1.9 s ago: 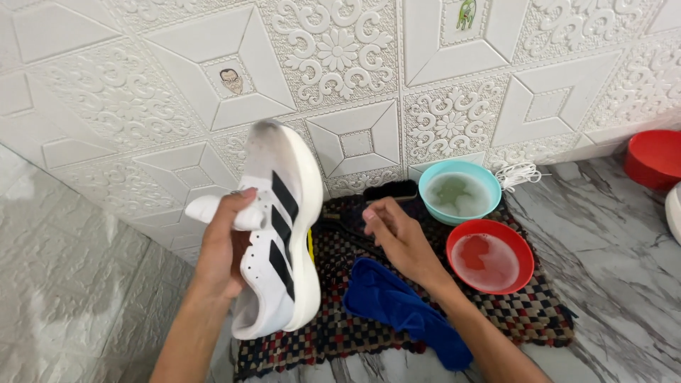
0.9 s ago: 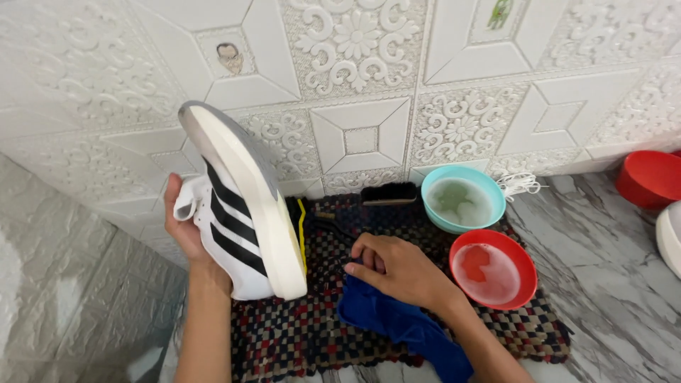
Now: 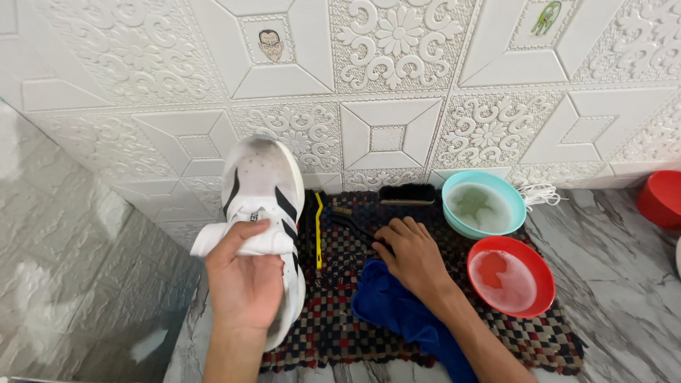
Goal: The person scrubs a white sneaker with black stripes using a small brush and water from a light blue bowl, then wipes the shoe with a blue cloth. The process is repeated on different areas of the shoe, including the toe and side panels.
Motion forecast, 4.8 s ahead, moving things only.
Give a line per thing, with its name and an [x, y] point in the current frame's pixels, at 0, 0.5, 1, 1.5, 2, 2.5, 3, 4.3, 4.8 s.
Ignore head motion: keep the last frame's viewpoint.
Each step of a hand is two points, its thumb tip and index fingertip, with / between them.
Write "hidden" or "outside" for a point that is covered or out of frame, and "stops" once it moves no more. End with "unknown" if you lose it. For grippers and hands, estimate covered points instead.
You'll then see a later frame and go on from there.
white sneaker with black stripes: [261, 229] [297, 230] [318, 242] [318, 243] [310, 250] [298, 285] [303, 275] [301, 261] [297, 260]
small black brush: hidden hidden [422, 202] [510, 215] [532, 280] [532, 262] [455, 236] [435, 215] [430, 213]
left hand: [262, 222]/[252, 206] [297, 220]/[290, 209] [334, 227]/[328, 225] [329, 226]/[322, 227] [324, 241]/[317, 230] [364, 264]/[358, 245] [367, 284]/[371, 285] [340, 293]/[354, 278] [345, 279]/[359, 274]
right hand: [375, 245]/[379, 237] [375, 245]/[382, 242] [438, 215]/[438, 203] [517, 208]/[521, 212] [548, 277]/[550, 271] [554, 277]/[545, 262] [440, 237]/[480, 237] [415, 220]/[448, 220] [410, 226]/[438, 223]

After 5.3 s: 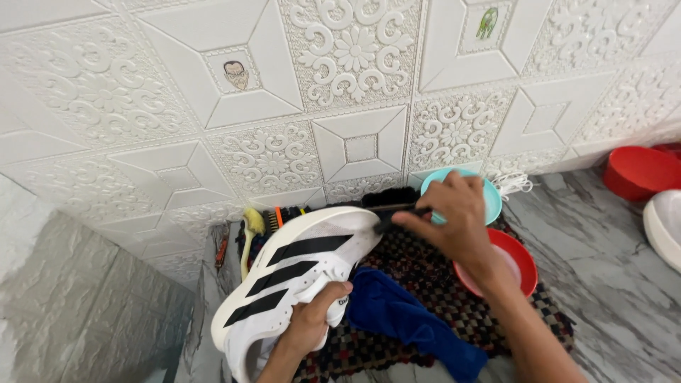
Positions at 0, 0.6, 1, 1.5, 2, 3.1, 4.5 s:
small black brush: [411, 215] [400, 229] [410, 218] [410, 216] [445, 188] [515, 253] [394, 200]
left hand: [341, 295]/[349, 292] [343, 287]/[340, 292] [342, 288]/[332, 299] [340, 288]/[335, 296] [337, 282]/[314, 305] [343, 283]/[324, 303] [330, 285]/[309, 304]
right hand: [390, 227]/[418, 222] [390, 229]/[416, 220] [390, 229]/[418, 220] [390, 226]/[419, 223] [454, 199]/[457, 192] [531, 274]/[526, 249] [367, 204]/[393, 204]

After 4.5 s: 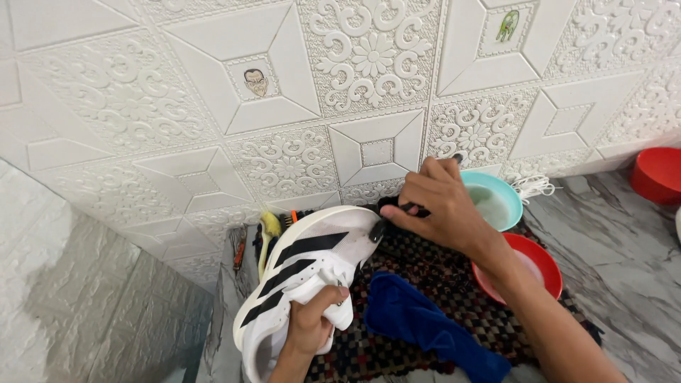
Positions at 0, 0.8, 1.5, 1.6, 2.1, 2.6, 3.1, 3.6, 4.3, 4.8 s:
small black brush: [411, 203] [418, 193] [404, 202] [407, 193] [406, 204] [396, 216] [401, 198] [397, 203] [409, 186] [414, 178]
left hand: [346, 288]/[326, 308] [336, 289]/[318, 296] [331, 287]/[317, 285] [332, 288]/[319, 287] [335, 287]/[319, 292] [334, 288]/[327, 293] [327, 288]/[313, 293] [319, 289]/[314, 295] [320, 287]/[307, 302] [319, 288]/[317, 293]
right hand: [383, 207]/[410, 208] [388, 208]/[409, 202] [369, 210]/[400, 207] [372, 205]/[402, 201] [376, 211]/[403, 207] [370, 225]/[388, 215] [374, 201]/[400, 202] [367, 210]/[391, 209] [373, 199]/[394, 197] [381, 187]/[406, 180]

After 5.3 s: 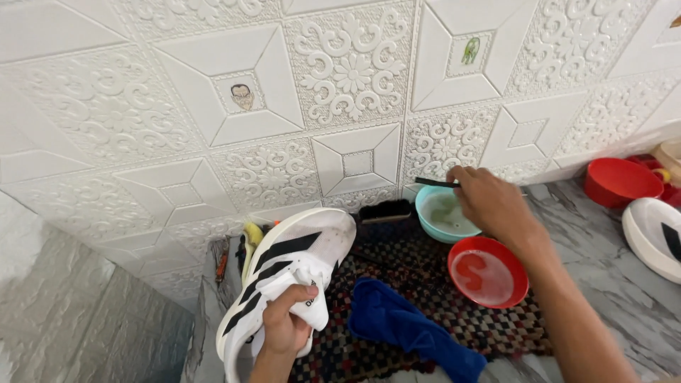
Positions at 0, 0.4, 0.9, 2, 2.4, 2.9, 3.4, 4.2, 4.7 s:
small black brush: [452, 185] [470, 207] [508, 252] [389, 227] [381, 207] [395, 169] [379, 224] [394, 206] [381, 215]
left hand: [312, 291]/[298, 291] [314, 288]/[297, 299] [303, 289]/[290, 297] [307, 294]/[300, 299] [302, 291]/[292, 295] [296, 302]/[278, 311] [307, 303]/[293, 320] [310, 294]/[299, 309] [309, 293]/[301, 302]
right hand: [457, 193]/[452, 184] [471, 211]/[469, 205] [520, 260]/[524, 248] [384, 235]/[383, 217] [367, 212]/[372, 209] [382, 180]/[387, 175] [367, 221]/[378, 215] [375, 217]/[392, 206] [368, 228]/[371, 209]

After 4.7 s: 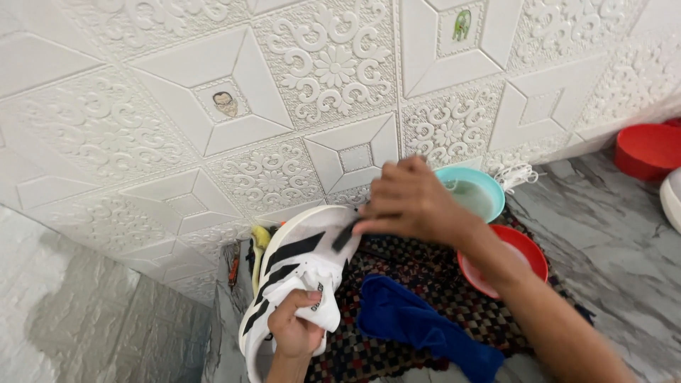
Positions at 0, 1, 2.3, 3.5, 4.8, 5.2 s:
white sneaker with black stripes: [297, 274] [291, 275] [289, 282] [261, 265] [251, 277] [257, 266]
small black brush: [372, 215] [374, 220] [408, 155] [444, 173] [515, 246] [444, 222]
left hand: [313, 294]/[304, 303] [306, 294]/[305, 303] [312, 286]/[316, 276] [316, 232]/[293, 209] [302, 247]/[288, 279] [310, 248]/[298, 274]
right hand: [359, 229]/[362, 210] [355, 230]/[367, 212] [400, 162]/[409, 141] [448, 177]/[439, 171] [535, 258]/[526, 236] [450, 231]/[451, 221]

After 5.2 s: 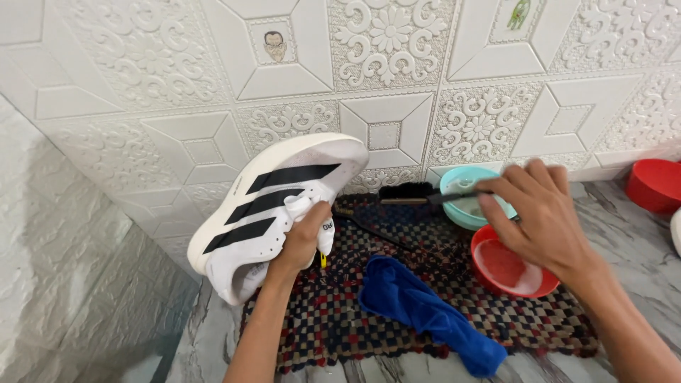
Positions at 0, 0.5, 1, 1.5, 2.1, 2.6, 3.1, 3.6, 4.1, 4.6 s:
white sneaker with black stripes: [272, 211] [295, 205] [294, 205] [289, 205] [297, 206] [300, 207] [299, 206] [305, 208] stops
small black brush: [473, 191] [417, 161] [425, 157] [424, 153] [430, 155] [431, 147] [430, 145] [430, 146] [439, 143] [436, 151]
left hand: [328, 204]/[313, 226] [329, 222]/[312, 235] [325, 229]/[320, 219] [328, 229]/[330, 216] [328, 237]/[329, 219] [329, 235]/[330, 217] [338, 228]/[334, 229] [335, 237]/[335, 230] [331, 244]/[334, 221] [331, 242]/[335, 222]
right hand: [480, 199]/[480, 193] [399, 167]/[423, 154] [404, 165]/[428, 157] [400, 159]/[423, 157] [407, 159]/[431, 158] [408, 156]/[432, 156] [407, 158]/[429, 157] [406, 160]/[428, 160] [415, 155]/[436, 158] [410, 164]/[435, 164]

